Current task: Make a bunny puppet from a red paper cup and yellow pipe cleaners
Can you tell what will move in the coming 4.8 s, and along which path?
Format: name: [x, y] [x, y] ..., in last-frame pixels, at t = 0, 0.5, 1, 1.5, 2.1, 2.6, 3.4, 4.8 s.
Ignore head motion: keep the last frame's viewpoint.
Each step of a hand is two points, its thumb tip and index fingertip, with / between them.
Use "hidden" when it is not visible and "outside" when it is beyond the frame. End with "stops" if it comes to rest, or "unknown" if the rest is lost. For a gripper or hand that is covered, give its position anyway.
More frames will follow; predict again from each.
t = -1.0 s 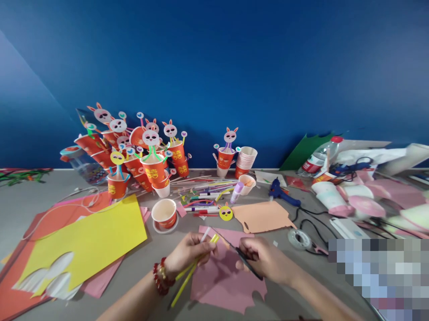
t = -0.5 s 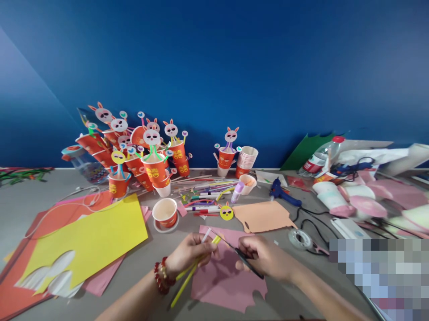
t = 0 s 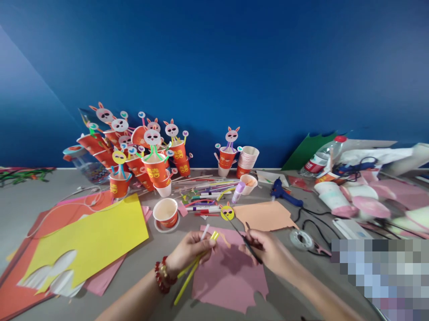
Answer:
bunch of yellow and white straws: [196, 264] [199, 260] [203, 260] [200, 261] [205, 259] [207, 259] [210, 261] [207, 262]
black-handled scissors: [247, 243] [267, 237] stops
left hand: [216, 239]/[215, 254] [215, 234]/[218, 245] [214, 233]/[216, 245] [215, 235]/[214, 245] [213, 233]/[220, 245] stops
right hand: [239, 245]/[255, 250] [279, 242]/[282, 246] [213, 229]/[217, 234] [208, 228]/[213, 232] [212, 229]/[215, 233] [213, 229]/[214, 236] [213, 226]/[218, 233] [212, 224]/[218, 234]

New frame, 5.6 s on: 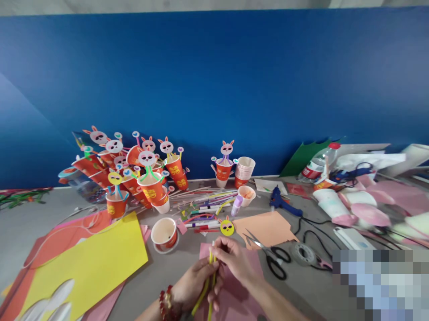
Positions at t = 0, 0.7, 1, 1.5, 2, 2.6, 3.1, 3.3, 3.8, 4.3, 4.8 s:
bunch of yellow and white straws: [209, 280] [208, 283] [208, 283] [202, 273] [200, 270] [206, 271] [202, 264] [205, 274] [202, 268] [204, 268] [211, 273]
roll of clear tape: [303, 253] [303, 253] [303, 253] [303, 253] [303, 252] [230, 255] [219, 254] [219, 258] [219, 251] [214, 246] [209, 244]
left hand: [219, 260]/[221, 273] [217, 259]/[219, 272] [217, 259]/[218, 272] [209, 248]/[210, 264] [206, 246]/[209, 259] [209, 252]/[216, 267] [203, 252]/[208, 265] [208, 260]/[213, 279] [203, 260]/[211, 276] [207, 262]/[218, 270] [203, 274]/[217, 267]
right hand: [210, 247]/[219, 256] [211, 245]/[217, 254] [210, 247]/[218, 255] [261, 243]/[261, 240] [303, 256]/[305, 257] [235, 259]/[228, 250] [224, 251]/[220, 255] [218, 254]/[228, 265] [225, 251]/[219, 244] [222, 254]/[216, 242] [222, 247]/[220, 250]

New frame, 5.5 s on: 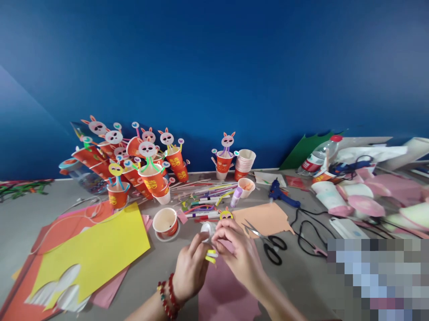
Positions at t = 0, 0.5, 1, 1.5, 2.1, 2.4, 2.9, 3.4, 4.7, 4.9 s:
bunch of yellow and white straws: [210, 257] [206, 258] [205, 259] [197, 256] [195, 265] [193, 259] [192, 256] [194, 260] [201, 260] [200, 256]
roll of clear tape: [208, 233] [209, 234] [214, 238] [216, 245] [216, 261] [212, 253] [210, 242] [215, 244] [221, 259] hidden
left hand: [200, 257]/[213, 254] [205, 254]/[212, 259] [207, 256]/[212, 268] [202, 240]/[206, 258] [205, 238]/[205, 253] [200, 235]/[198, 248] [196, 227]/[194, 239] [200, 229]/[201, 243] [207, 240]/[218, 248] [204, 241]/[213, 244]
right hand: [217, 238]/[216, 244] [222, 236]/[215, 232] [227, 239]/[213, 232] [227, 240]/[215, 238] [227, 249]/[228, 260] [239, 246]/[234, 251] [247, 245]/[243, 250] [239, 246]/[239, 252] [226, 238]/[223, 229] [222, 242]/[224, 240]

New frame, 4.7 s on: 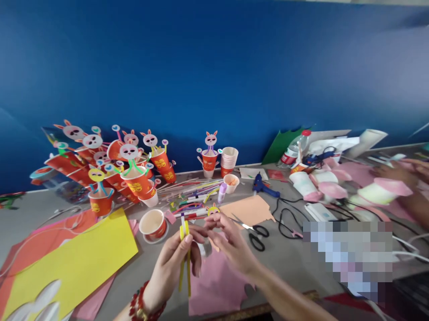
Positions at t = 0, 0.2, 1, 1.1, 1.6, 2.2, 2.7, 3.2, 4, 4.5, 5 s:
bunch of yellow and white straws: [186, 254] [185, 250] [184, 245] [186, 243] [184, 241] [193, 253] [195, 255] [195, 256] [194, 255] [194, 252] [191, 250]
left hand: [191, 234]/[202, 241] [188, 236]/[198, 238] [188, 229]/[197, 235] [189, 230]/[198, 238] [189, 232]/[197, 241] [201, 230]/[211, 247] [204, 232]/[212, 249] [205, 234]/[213, 254] [207, 237]/[212, 255] [206, 239]/[215, 256] [205, 239]/[211, 261]
right hand: [209, 231]/[206, 223] [205, 235]/[208, 233] [210, 226]/[213, 234] [210, 225]/[214, 234] [209, 222]/[213, 230] [205, 227]/[210, 236] [205, 229]/[209, 235] [204, 227]/[208, 234] [205, 230]/[208, 228] [204, 231]/[206, 231] [204, 234]/[204, 227]

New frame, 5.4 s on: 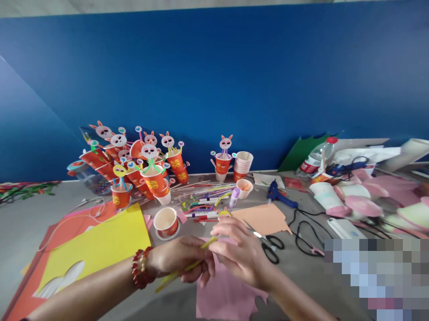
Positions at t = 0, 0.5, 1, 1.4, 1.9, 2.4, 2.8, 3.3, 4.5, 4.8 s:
bunch of yellow and white straws: [190, 264] [197, 257] [192, 251] [196, 252] [198, 252] [199, 253] [199, 253] [201, 253] [206, 254] [200, 252]
roll of clear tape: hidden hidden [216, 248] [217, 247] [219, 247] [220, 246] [219, 245] [220, 255] [216, 225] [214, 224]
left hand: [216, 249]/[214, 276] [216, 253]/[212, 277] [212, 240]/[212, 265] [214, 242]/[216, 266] [216, 240]/[220, 262] [216, 240]/[221, 256] [214, 235]/[222, 255] [218, 244]/[223, 265] [224, 251]/[220, 267] [217, 252]/[214, 264]
right hand: [219, 247]/[210, 249] [212, 248]/[213, 247] [226, 240]/[228, 241] [221, 232]/[217, 234] [223, 231]/[223, 237] [223, 230]/[224, 236] [226, 228]/[225, 224] [227, 226]/[231, 247] [214, 231]/[224, 234] [213, 235]/[222, 236]

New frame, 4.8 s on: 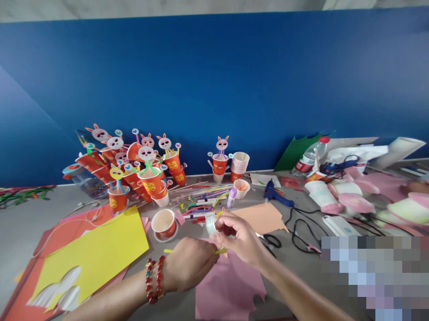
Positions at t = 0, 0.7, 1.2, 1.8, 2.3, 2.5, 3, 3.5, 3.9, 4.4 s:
bunch of yellow and white straws: [198, 252] [200, 254] [199, 256] [196, 259] [204, 237] [208, 229] [205, 229] [204, 229] [202, 228] [208, 237]
roll of clear tape: [212, 225] [215, 225] [213, 226] [211, 229] [210, 237] [214, 240] [215, 240] [226, 239] [226, 243] [229, 267]
left hand: [215, 253]/[212, 264] [220, 254]/[216, 268] [223, 252]/[218, 275] [218, 254]/[216, 274] [218, 239]/[211, 259] [213, 232]/[211, 247] [208, 231]/[213, 239] [204, 227]/[212, 236] [206, 224]/[212, 244] [212, 234]/[213, 259]
right hand: [210, 235]/[220, 236] [214, 234]/[223, 236] [211, 237]/[221, 236] [212, 240]/[219, 241] [220, 250]/[217, 241] [213, 256]/[217, 249] [218, 254]/[218, 244] [224, 245]/[231, 248] [220, 244]/[231, 252] [217, 230]/[214, 226]

